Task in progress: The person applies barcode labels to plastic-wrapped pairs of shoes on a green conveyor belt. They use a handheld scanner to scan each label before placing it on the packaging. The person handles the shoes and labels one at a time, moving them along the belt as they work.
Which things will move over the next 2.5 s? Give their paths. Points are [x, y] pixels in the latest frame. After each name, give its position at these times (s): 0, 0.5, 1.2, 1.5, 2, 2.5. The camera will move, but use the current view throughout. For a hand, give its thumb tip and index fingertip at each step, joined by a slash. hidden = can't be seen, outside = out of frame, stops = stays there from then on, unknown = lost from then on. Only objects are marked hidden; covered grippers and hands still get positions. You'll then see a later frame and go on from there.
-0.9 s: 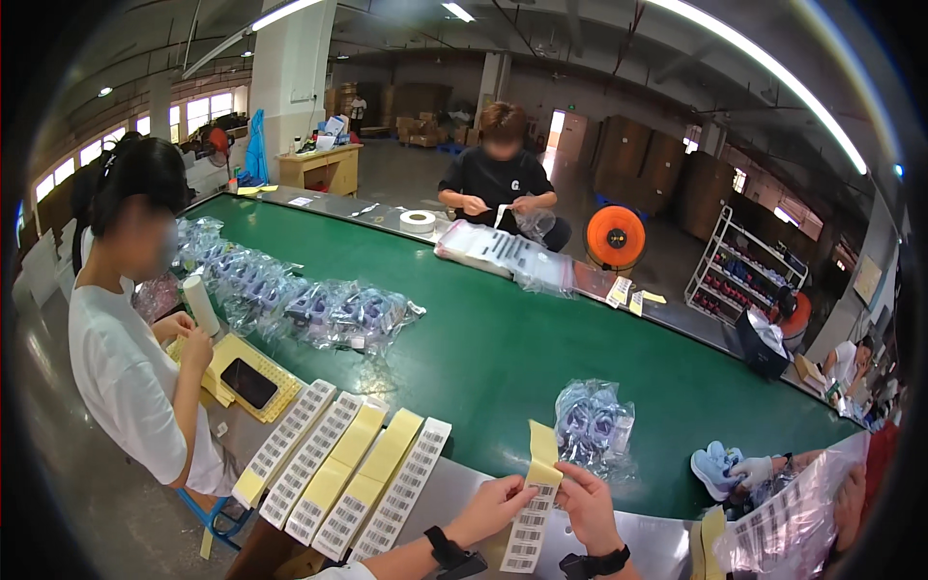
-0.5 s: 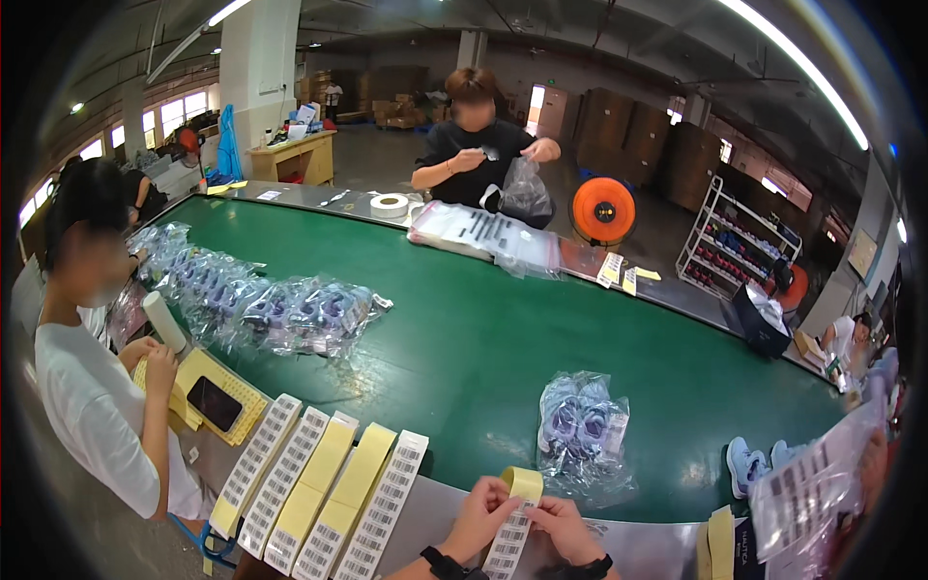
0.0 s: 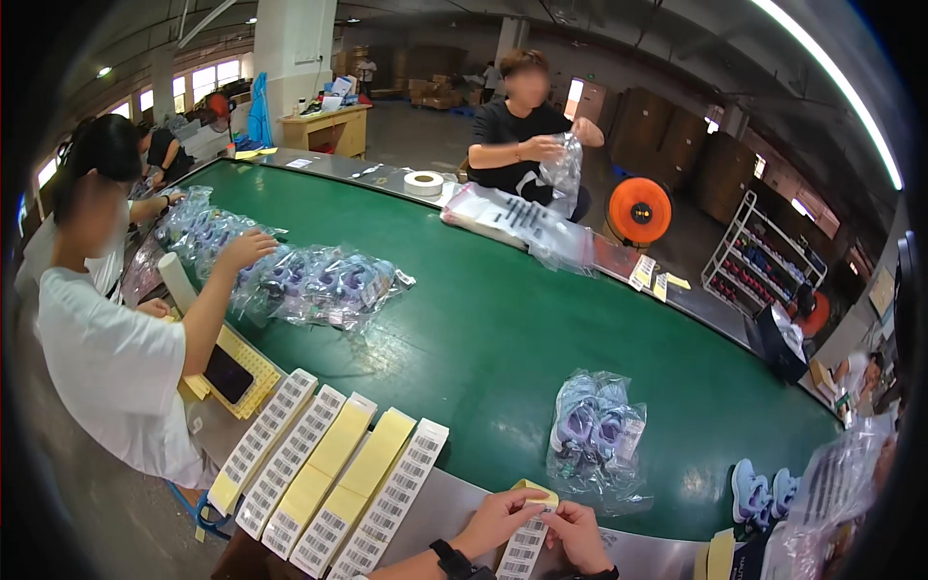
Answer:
right hand: [546, 514]/[547, 520] [560, 521]/[562, 515] [562, 526]/[565, 522] [560, 528]/[561, 525] [560, 526]/[562, 523] [552, 525]/[554, 520]

